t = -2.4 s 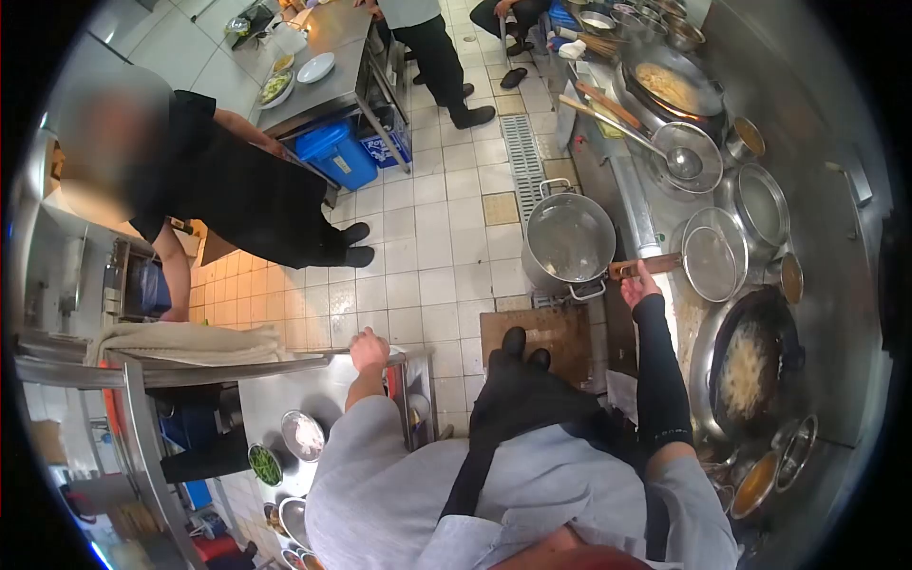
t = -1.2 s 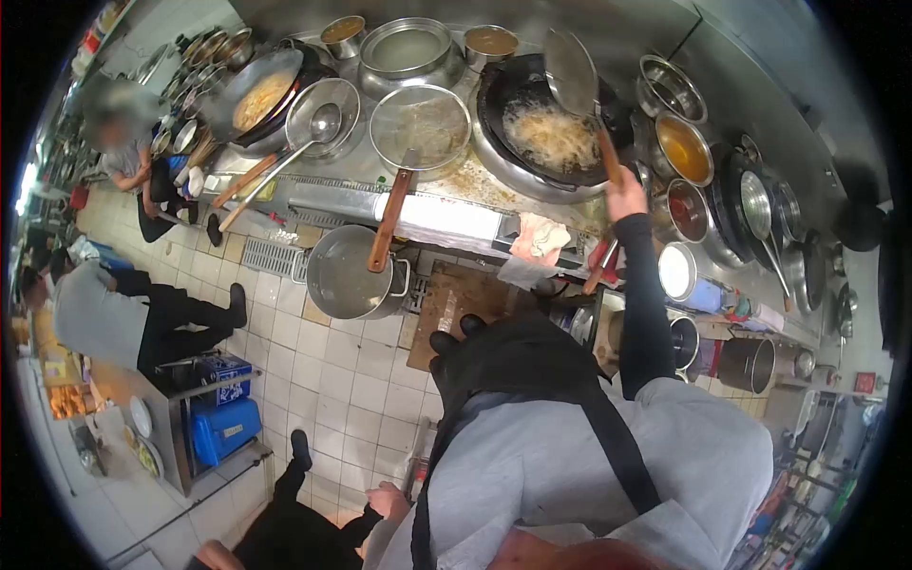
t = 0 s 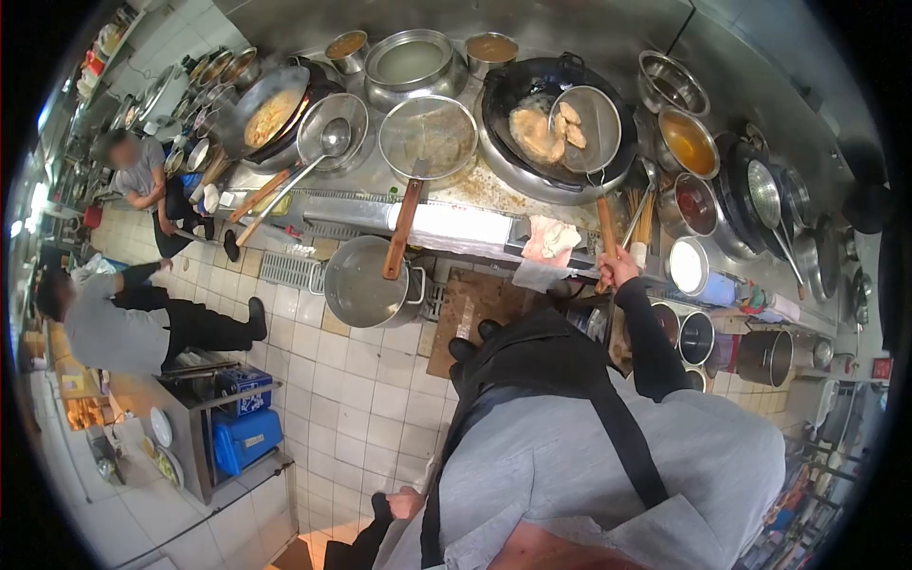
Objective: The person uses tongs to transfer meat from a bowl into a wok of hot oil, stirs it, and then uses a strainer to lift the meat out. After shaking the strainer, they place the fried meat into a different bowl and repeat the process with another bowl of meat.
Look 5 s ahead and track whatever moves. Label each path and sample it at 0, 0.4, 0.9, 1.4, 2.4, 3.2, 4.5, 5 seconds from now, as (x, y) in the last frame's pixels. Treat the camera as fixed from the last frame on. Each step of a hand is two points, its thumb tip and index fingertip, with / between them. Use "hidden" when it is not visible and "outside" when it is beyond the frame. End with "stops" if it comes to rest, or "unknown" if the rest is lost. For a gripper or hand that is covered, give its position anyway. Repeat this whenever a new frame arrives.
fine mesh strainer with wooden handle: (584, 130) (564, 108) (534, 113) (585, 105) (546, 124) (482, 108) (436, 144) (436, 144)
left hand: (397, 491)/(392, 498) (398, 489)/(394, 496) (400, 489)/(396, 497) (408, 489)/(398, 494) (400, 489)/(395, 497) (402, 490)/(398, 498) (410, 266)/(411, 267) (420, 309)/(415, 313)
right hand: (603, 254)/(603, 247) (600, 222)/(605, 220) (592, 242)/(592, 241) (620, 230)/(626, 223) (609, 206)/(597, 204) (549, 208)/(544, 200) (535, 344)/(532, 343) (479, 341)/(478, 338)

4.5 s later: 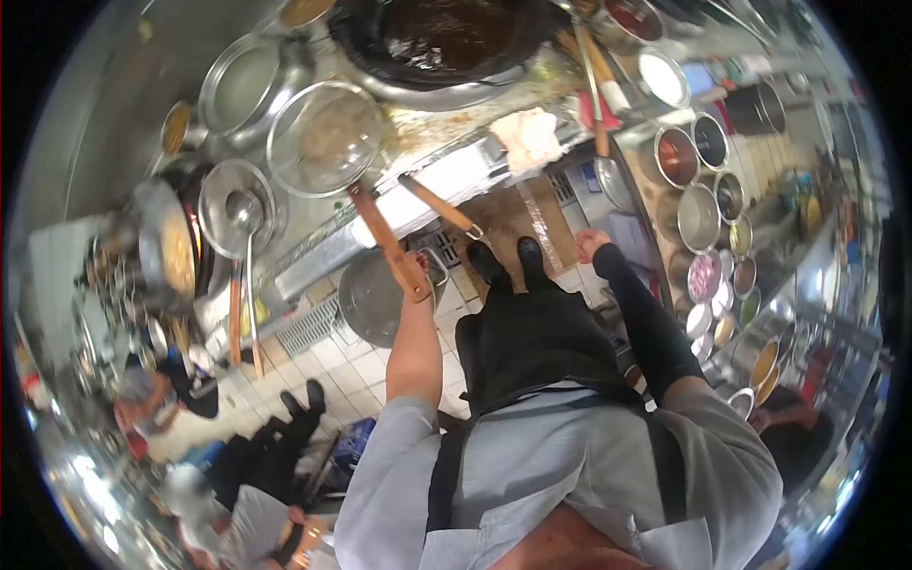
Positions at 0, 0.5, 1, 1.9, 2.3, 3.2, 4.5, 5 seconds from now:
metal tongs: hidden (457, 266) (581, 243) (606, 336) (624, 344) (651, 478) (645, 165) outside
small steel bowl of battered meat: hidden hidden (644, 451) (644, 451) (644, 451) (644, 451) (549, 201) (493, 96)
left hand: (410, 253)/(411, 253) (464, 297)/(460, 304) (604, 310)/(597, 302) (565, 163)/(565, 153) (561, 201)/(560, 198) (643, 449)/(641, 444) (512, 231)/(501, 234) (483, 134)/(476, 139)
right hand: (577, 239)/(573, 239) (532, 279)/(527, 274) (566, 258)/(553, 277) (595, 349)/(589, 358) (614, 366)/(607, 367) (631, 485)/(628, 482) (705, 173)/(689, 148) outside

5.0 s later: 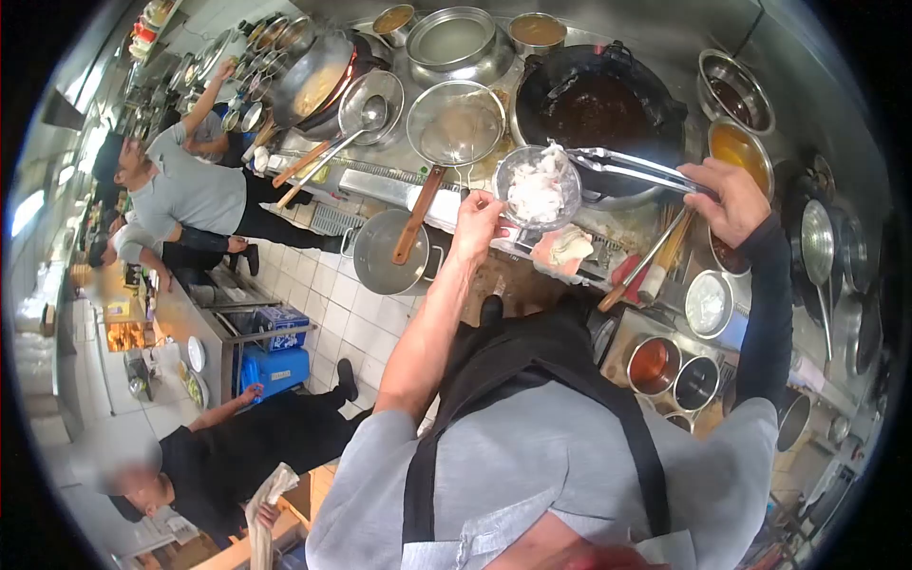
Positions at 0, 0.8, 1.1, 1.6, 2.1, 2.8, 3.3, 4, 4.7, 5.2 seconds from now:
metal tongs: (636, 170) (618, 122) (558, 134) (556, 139) (564, 144) (574, 152) (620, 133) (560, 155) (563, 146) (595, 137)
small steel bowl of battered meat: (537, 188) (505, 177) (483, 176) (489, 176) (498, 171) (502, 166) (494, 170) (504, 164) (486, 167) (487, 169)
left hand: (504, 202)/(499, 202) (478, 191)/(471, 192) (460, 193)/(452, 194) (468, 190)/(461, 192) (476, 185)/(467, 187) (478, 184)/(471, 183) (474, 186)/(466, 187) (478, 182)/(471, 181) (464, 185)/(457, 186) (466, 185)/(459, 188)
right hand: (698, 198)/(690, 172) (658, 133)/(658, 118) (606, 151)/(609, 133) (612, 153)/(607, 131) (620, 152)/(613, 130) (617, 168)/(620, 149) (671, 157)/(669, 138) (606, 165)/(604, 146) (604, 162)/(612, 147) (642, 154)/(642, 136)

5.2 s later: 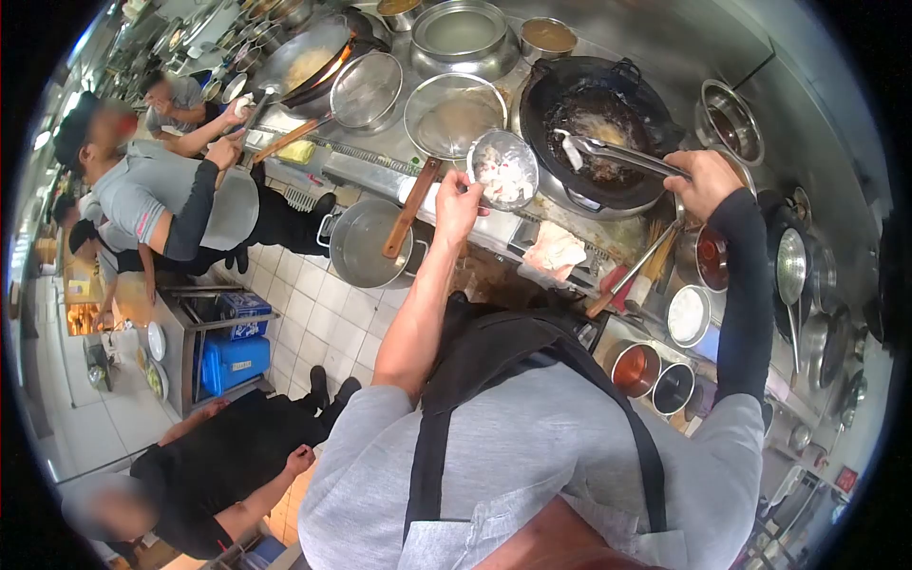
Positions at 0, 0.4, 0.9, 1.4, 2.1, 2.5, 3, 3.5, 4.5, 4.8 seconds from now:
metal tongs: (628, 157) (602, 162) (617, 149) (589, 138) (605, 143) (574, 157) (627, 127) (605, 116) (586, 123) (571, 167)
right hand: (672, 181)/(671, 164) (639, 186)/(647, 174) (663, 172)/(663, 153) (627, 162)/(637, 150) (638, 154)/(642, 143) (617, 174)/(621, 162) (662, 149)/(662, 132) (651, 145)/(653, 129) (620, 152)/(628, 144) (618, 184)/(623, 174)

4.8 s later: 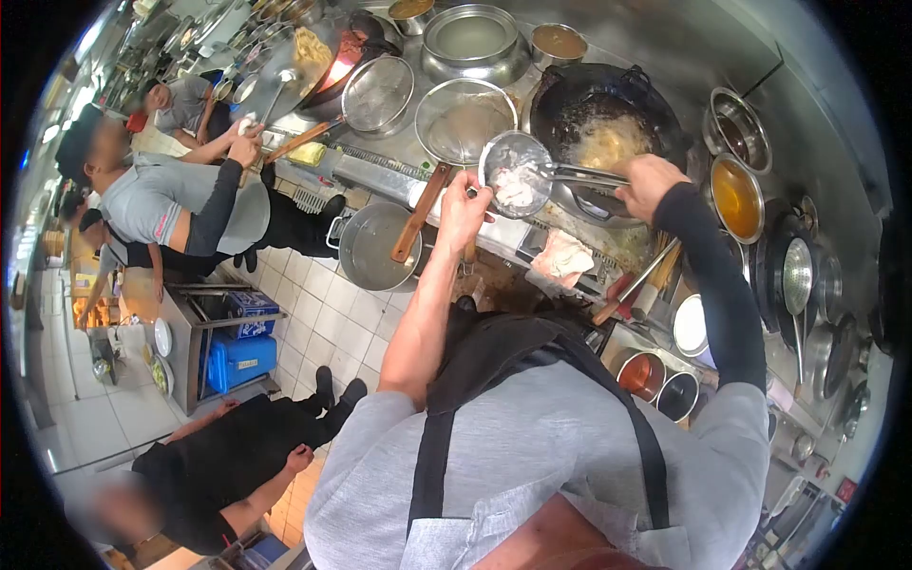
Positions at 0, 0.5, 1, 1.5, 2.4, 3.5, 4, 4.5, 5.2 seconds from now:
metal tongs: (580, 175) (660, 179) (584, 179) (591, 164) (605, 132) (586, 149) (594, 151) (618, 110) (588, 156)
small steel bowl of battered meat: (516, 174) (519, 171) (543, 176) (508, 179) (500, 171) (525, 152) (526, 154) (496, 172) (511, 174)
left hand: (491, 188)/(481, 189) (496, 185)/(486, 187) (511, 190)/(502, 189) (484, 193)/(476, 193) (476, 189)/(470, 190) (502, 165)/(495, 165) (501, 167)/(493, 167) (470, 185)/(464, 186) (487, 187)/(480, 187)
right hand: (626, 193)/(631, 183) (691, 193)/(695, 181) (632, 203)/(634, 188) (632, 184)/(630, 163) (630, 161)/(641, 156) (635, 170)/(633, 155) (640, 169)/(639, 153) (642, 131)/(652, 128) (642, 174)/(641, 156)

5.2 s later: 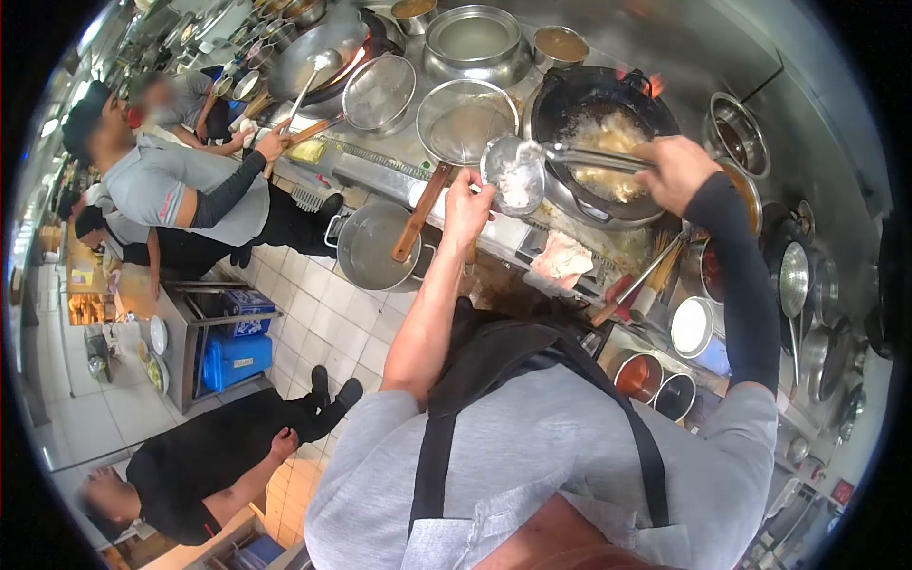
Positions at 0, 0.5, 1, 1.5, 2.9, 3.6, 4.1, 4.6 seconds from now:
metal tongs: (593, 158) (626, 103) (567, 180) (602, 144) (609, 124) (628, 135) (658, 107) (567, 170)
small steel bowl of battered meat: (514, 175) (497, 170) (510, 162) (510, 170) (485, 171) (503, 172) (491, 168) (515, 165)
left hand: (491, 187)/(483, 187) (475, 185)/(467, 187) (485, 179)/(478, 180) (489, 182)/(481, 184) (465, 186)/(458, 187) (481, 187)/(474, 187) (467, 183)/(460, 184) (489, 181)/(482, 181)
right hand: (646, 178)/(645, 160) (650, 132)/(658, 125) (621, 195)/(626, 183) (637, 160)/(643, 150) (634, 150)/(646, 145) (671, 159)/(672, 143) (678, 142)/(685, 131) (626, 185)/(622, 173)

